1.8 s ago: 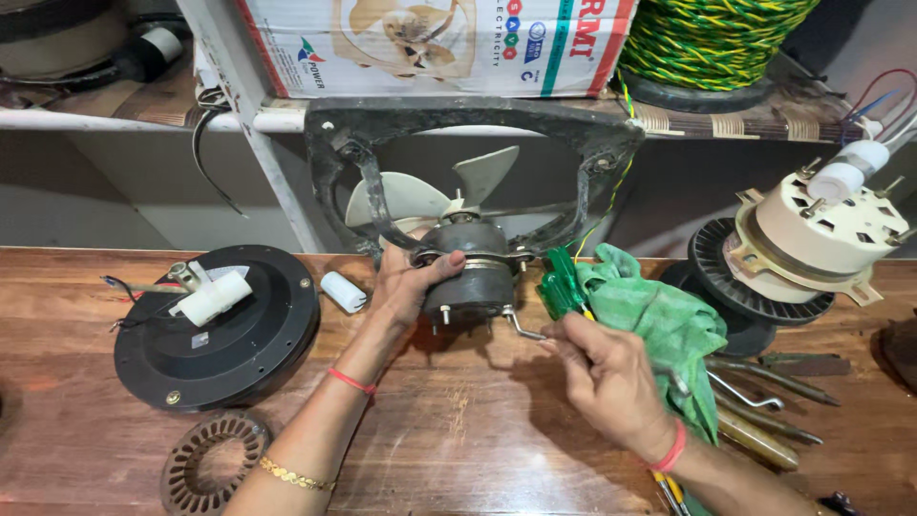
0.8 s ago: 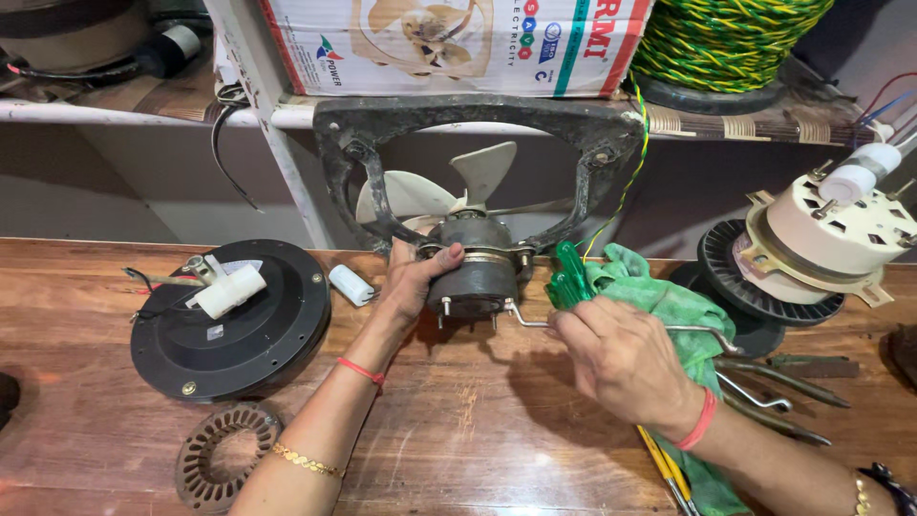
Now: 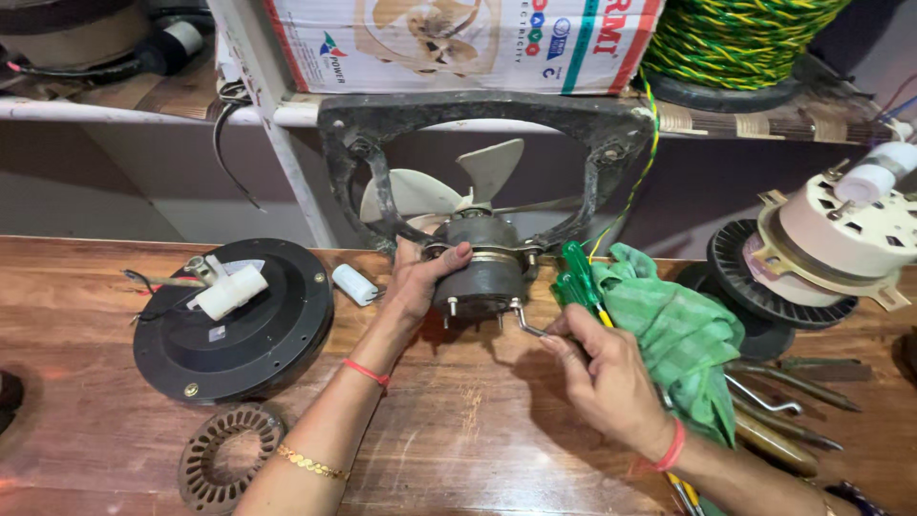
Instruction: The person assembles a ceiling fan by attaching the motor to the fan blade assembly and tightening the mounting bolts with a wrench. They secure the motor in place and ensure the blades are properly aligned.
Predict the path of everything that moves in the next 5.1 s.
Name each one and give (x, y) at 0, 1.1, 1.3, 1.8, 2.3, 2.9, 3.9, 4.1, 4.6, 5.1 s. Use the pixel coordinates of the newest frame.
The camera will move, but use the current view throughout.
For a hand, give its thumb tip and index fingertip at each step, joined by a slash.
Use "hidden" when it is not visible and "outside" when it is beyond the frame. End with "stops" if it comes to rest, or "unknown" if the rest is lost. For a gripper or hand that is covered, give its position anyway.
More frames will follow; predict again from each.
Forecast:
exhaust fan with dark metal frame, black motor and cream blades: (477, 234) (475, 231) (475, 232) (477, 229) (478, 230) (475, 210) (468, 209) (484, 219) (549, 246) (532, 270)
silver offset ring wrench: (590, 361) (633, 339) (636, 332) (645, 320) (635, 322) (578, 340) (646, 322) (732, 343) (704, 411) (723, 417)
left hand: (467, 250)/(455, 221) (467, 250)/(449, 215) (468, 250)/(453, 219) (468, 246)/(447, 214) (471, 248)/(450, 218) (446, 228)/(452, 208) (434, 191)/(473, 211) (423, 189)/(484, 201) (496, 188)/(557, 216) (451, 208)/(534, 267)
right hand: (554, 344)/(559, 340) (582, 365)/(572, 348) (575, 350)/(574, 337) (573, 344)/(576, 333) (575, 334)/(582, 329) (545, 324)/(557, 337) (596, 313)/(603, 308) (661, 340)/(675, 331) (627, 395)/(632, 365) (626, 403)/(640, 370)

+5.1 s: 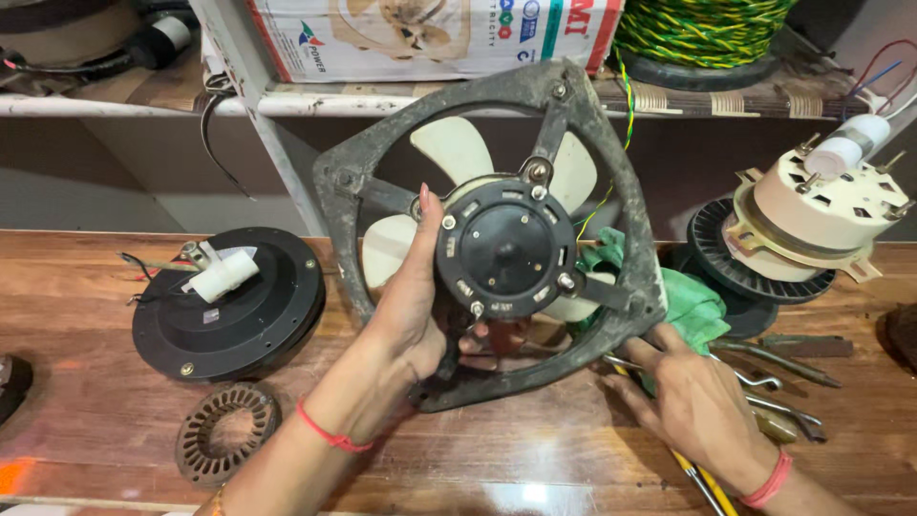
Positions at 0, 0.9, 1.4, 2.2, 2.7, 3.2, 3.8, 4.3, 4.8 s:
exhaust fan with dark metal frame, black motor and cream blades: (502, 247) (491, 330) (491, 328) (480, 329) (501, 332) (496, 321) stops
silver offset ring wrench: (705, 390) (743, 440) (724, 321) (622, 225) (606, 200) (606, 206) (675, 353) (637, 227) (602, 202)
left hand: (419, 188)/(506, 244) (419, 249)/(491, 317) (416, 259)/(488, 319) (476, 288)/(472, 247) (524, 327)/(498, 229) stops
right hand: (611, 379)/(625, 346) (651, 463)/(671, 433) (669, 344)/(667, 322) (552, 258)/(547, 248) (554, 255)/(558, 244) (553, 256)/(561, 242) (570, 291)/(562, 276) (542, 272)/(566, 257) (540, 263)/(563, 251)

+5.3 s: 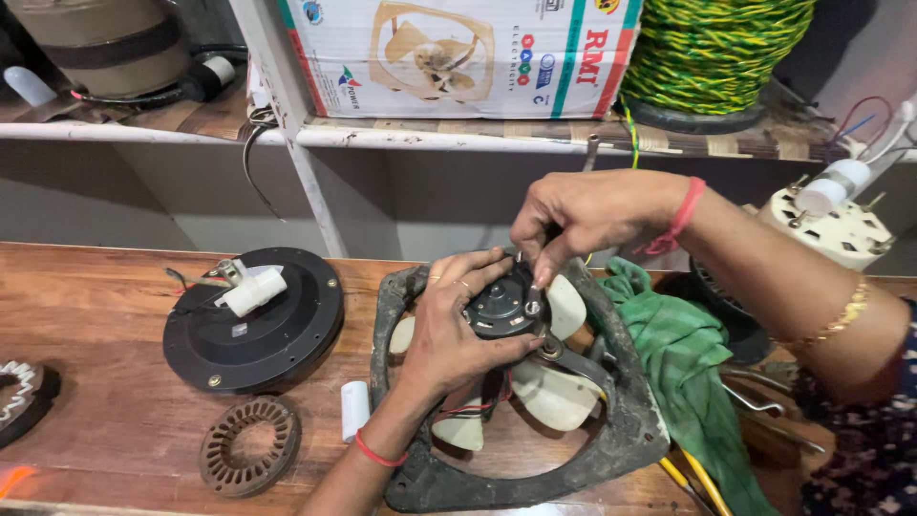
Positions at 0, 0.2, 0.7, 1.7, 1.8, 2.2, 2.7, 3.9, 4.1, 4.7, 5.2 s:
exhaust fan with dark metal frame, black motor and cream blades: (507, 354) (509, 351) (508, 351) (508, 357) (511, 355) (508, 349) (507, 350) (507, 350) (508, 353) (519, 372) (513, 354)
silver offset ring wrench: (565, 226) (590, 230) (594, 241) (673, 361) (663, 311) (630, 246) (627, 217) (618, 221) (627, 255) (568, 276) (418, 337)
left hand: (531, 348)/(509, 264) (531, 349)/(509, 263) (532, 352)/(510, 265) (529, 351)/(512, 268) (531, 350)/(512, 266) (539, 346)/(469, 214) (536, 346)/(458, 215) (534, 348)/(469, 227) (533, 346)/(464, 224) (542, 325)/(506, 263) (443, 319)/(457, 308)
right hand: (544, 291)/(554, 281) (545, 291)/(573, 279) (555, 298)/(578, 287) (564, 312)/(594, 316) (577, 286)/(610, 293) (542, 243)/(579, 254) (539, 247)/(567, 239) (539, 248)/(579, 233) (539, 247)/(578, 246) (550, 211)/(550, 220) (566, 281)/(571, 289)

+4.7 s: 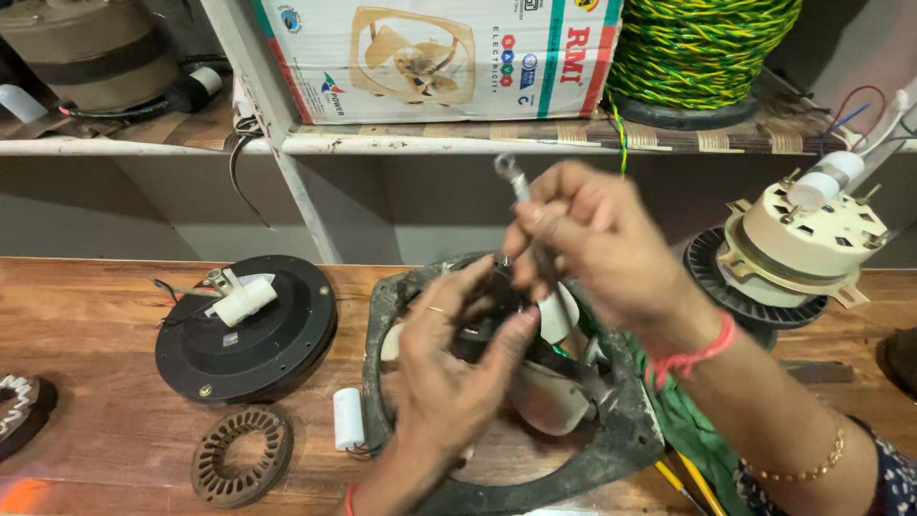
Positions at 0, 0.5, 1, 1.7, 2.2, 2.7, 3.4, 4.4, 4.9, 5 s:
exhaust fan with dark metal frame, black motor and cream blades: (499, 364) (497, 345) (491, 340) (487, 339) (487, 335) (486, 345) (498, 342) stops
silver offset ring wrench: (545, 265) (399, 330) (349, 292) (334, 258) (344, 241) (361, 318) (420, 326) (624, 307) (632, 285) (632, 278)
left hand: (520, 316)/(483, 253) (425, 312)/(439, 301) (406, 266)/(433, 241) (400, 257)/(431, 239) (407, 252)/(436, 238) (410, 273)/(426, 251) (454, 302)/(457, 248) (500, 315)/(515, 278) (530, 319)/(523, 285) (526, 316)/(520, 284)
right hand: (524, 198)/(526, 207) (548, 270)/(554, 277) (544, 295)/(540, 288) (540, 293)/(535, 287) (539, 293)/(532, 284) (538, 296)/(532, 287) (555, 286)/(560, 276) (623, 313)/(655, 328) (631, 290)/(657, 297) (633, 285)/(660, 286)

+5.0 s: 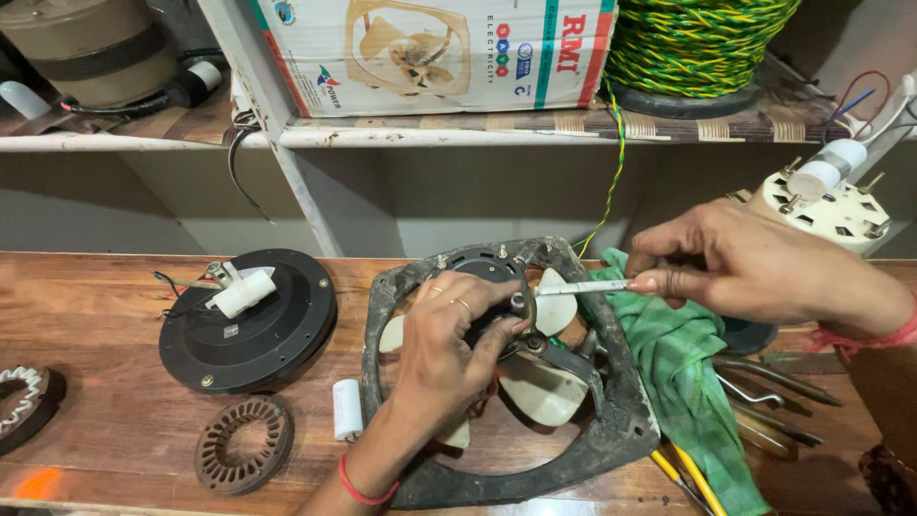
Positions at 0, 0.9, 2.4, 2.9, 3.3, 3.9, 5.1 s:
silver offset ring wrench: (630, 284) (621, 273) (566, 225) (660, 281) (670, 318) (636, 300) (661, 313)
left hand: (522, 324)/(514, 292) (527, 337)/(516, 297) (526, 340)/(509, 297) (523, 343)/(504, 298) (521, 344)/(505, 297) (516, 347)/(503, 298) (519, 337)/(502, 292)
right hand: (631, 292)/(659, 292) (617, 282)/(624, 277) (555, 270)/(529, 280) (565, 293)/(549, 277) (565, 312)/(543, 296) (564, 317)/(538, 302) (555, 305)/(533, 285)

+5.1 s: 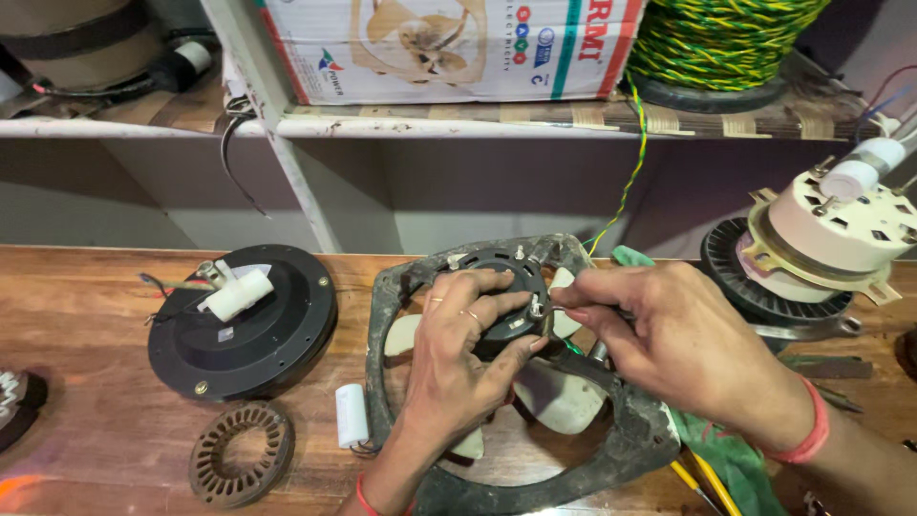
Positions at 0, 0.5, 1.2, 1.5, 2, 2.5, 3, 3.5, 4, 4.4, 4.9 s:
silver offset ring wrench: (695, 322) (706, 327) (587, 197) (683, 301) (706, 325) (598, 226) (651, 238) (659, 242) (598, 186) (661, 227) (657, 251)
left hand: (540, 344)/(522, 296) (535, 348)/(525, 298) (542, 343)/(524, 300) (545, 347)/(524, 297) (539, 347)/(523, 295) (546, 344)/(526, 297) (528, 342)/(433, 192) (528, 348)/(447, 213) (526, 351)/(454, 213) stops
right hand: (580, 311)/(556, 290) (590, 310)/(566, 300) (568, 249)/(541, 251) (597, 308)/(577, 293) (580, 321)/(565, 306) (574, 287)/(546, 282) (559, 235)/(552, 223) (558, 244)/(548, 236) (555, 231)/(535, 226) (574, 225)/(562, 214) (552, 244)/(534, 231)

